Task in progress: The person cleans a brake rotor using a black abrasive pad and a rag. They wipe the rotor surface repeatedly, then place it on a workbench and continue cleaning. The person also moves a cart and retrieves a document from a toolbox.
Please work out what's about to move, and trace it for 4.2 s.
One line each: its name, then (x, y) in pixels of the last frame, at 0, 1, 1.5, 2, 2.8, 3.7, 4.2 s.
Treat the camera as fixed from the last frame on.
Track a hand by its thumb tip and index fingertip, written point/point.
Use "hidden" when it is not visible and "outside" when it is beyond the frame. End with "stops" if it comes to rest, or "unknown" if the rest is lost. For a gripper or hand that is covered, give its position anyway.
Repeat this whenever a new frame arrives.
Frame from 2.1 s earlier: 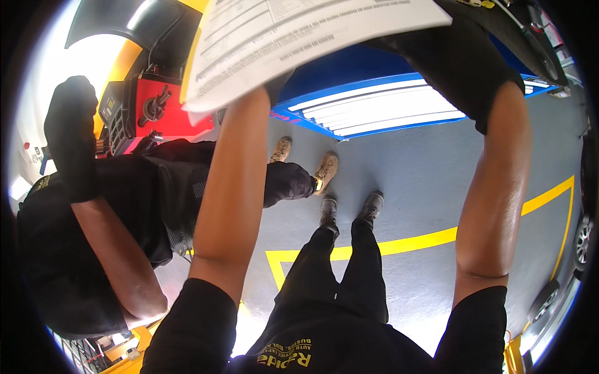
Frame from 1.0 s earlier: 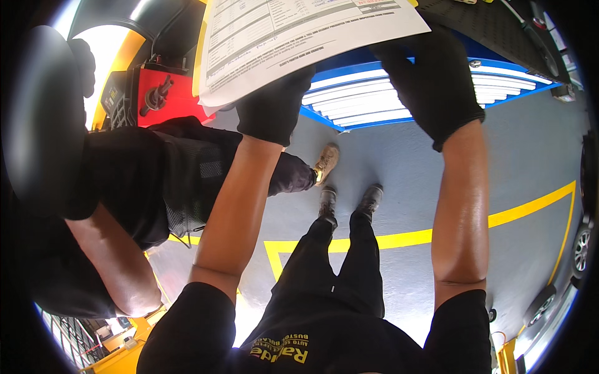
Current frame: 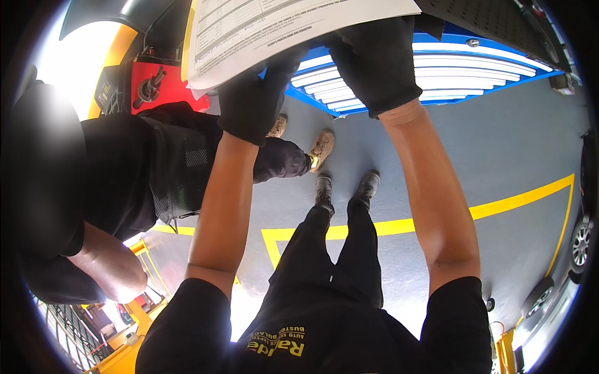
white printed form on yellow clipboard: (281, 28) (280, 38) (307, 42) hidden hidden hidden hidden
black abrasive sheet: hidden hidden (274, 232) (280, 233) (194, 241) (144, 217) (131, 217)
left hand: (289, 60)/(286, 36) (278, 80)/(280, 50) (251, 232)/(251, 225) (251, 236)/(263, 227) (192, 240)/(195, 235) (141, 218)/(142, 216) (132, 220)/(134, 219)
right hand: (328, 24)/outside (333, 12)/outside (349, 94)/(340, 74) (292, 227)/(295, 219) (192, 241)/(195, 232) (142, 214)/(143, 213) (130, 218)/(130, 217)

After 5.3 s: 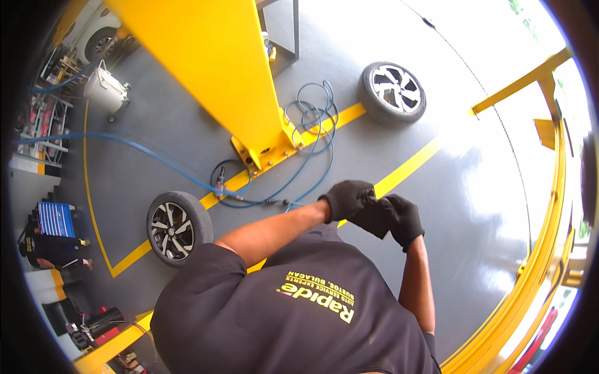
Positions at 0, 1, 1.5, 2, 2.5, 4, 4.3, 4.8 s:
black abrasive sheet: (374, 217) outside outside outside outside hidden hidden hidden
black metal cart with cardboard top: (279, 33) (279, 33) (279, 33) (279, 33) outside outside outside outside
left hand: (373, 198)/(371, 196) outside outside outside outside outside outside outside
right hand: (383, 202)/(382, 203) outside outside outside outside outside outside outside

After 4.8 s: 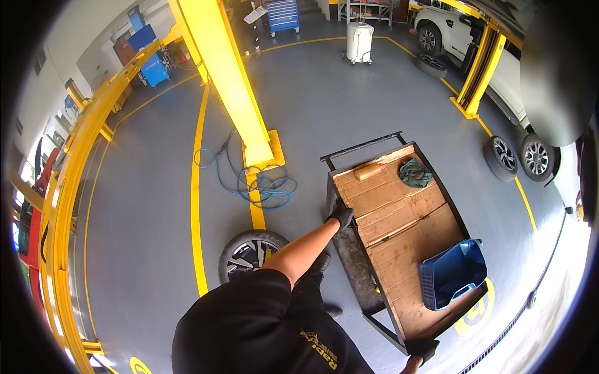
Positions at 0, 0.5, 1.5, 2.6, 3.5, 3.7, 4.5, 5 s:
black metal cart with cardboard top: (404, 236) (407, 245) (426, 241) stops
left hand: (353, 206)/(343, 195) (357, 215)/(350, 210) unknown
right hand: (432, 335)/(428, 336) (441, 365)/(443, 360) unknown

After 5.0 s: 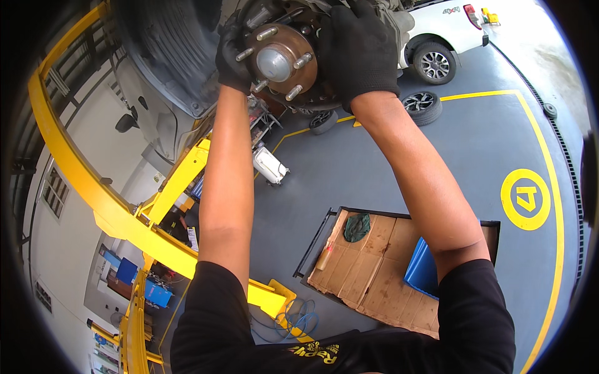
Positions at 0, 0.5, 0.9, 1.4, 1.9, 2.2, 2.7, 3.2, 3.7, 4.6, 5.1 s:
black abrasive sheet: hidden hidden hidden hidden hidden hidden (359, 149) (332, 203) (279, 168) hidden hidden
left hand: (233, 25)/(245, 12) (241, 27)/(248, 12) (242, 29)/(249, 15) (243, 30)/(252, 17) (237, 28)/(246, 13) (236, 21)/(244, 7) (242, 67)/(254, 56) (320, 199)/(326, 187) (261, 161)/(256, 147) (234, 54)/(238, 42) (233, 42)/(236, 35)
right hand: (331, 30)/(334, 21) (322, 4)/outside (317, 20)/(324, 8) (324, 18)/(332, 17) (314, 17)/(320, 8) (332, 28)/(333, 15) (359, 152)/(360, 151) (326, 184)/(325, 174) (288, 156)/(292, 152) (252, 29)/(258, 10) (267, 2)/outside

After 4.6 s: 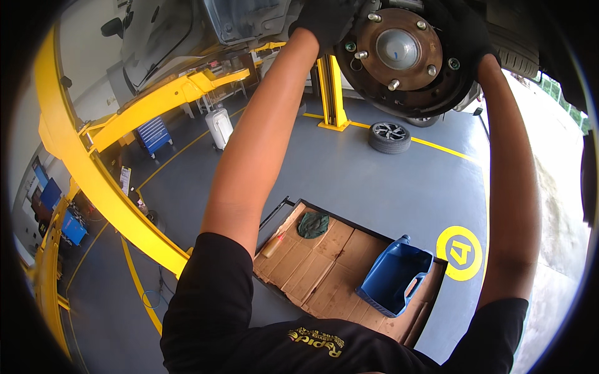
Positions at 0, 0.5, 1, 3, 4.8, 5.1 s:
left hand: outside outside outside (345, 60)/(350, 57) outside outside

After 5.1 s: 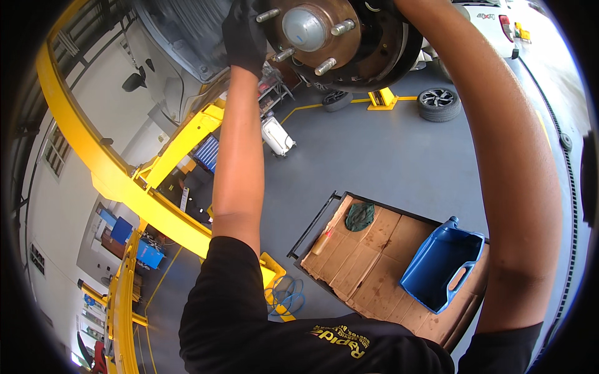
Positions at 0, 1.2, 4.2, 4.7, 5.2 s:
black abrasive sheet: hidden (312, 79) (374, 171) (390, 201) hidden
left hand: (254, 4)/outside (304, 72)/(299, 52) (374, 180)/(380, 176) (391, 213)/(395, 200) (256, 30)/(259, 11)

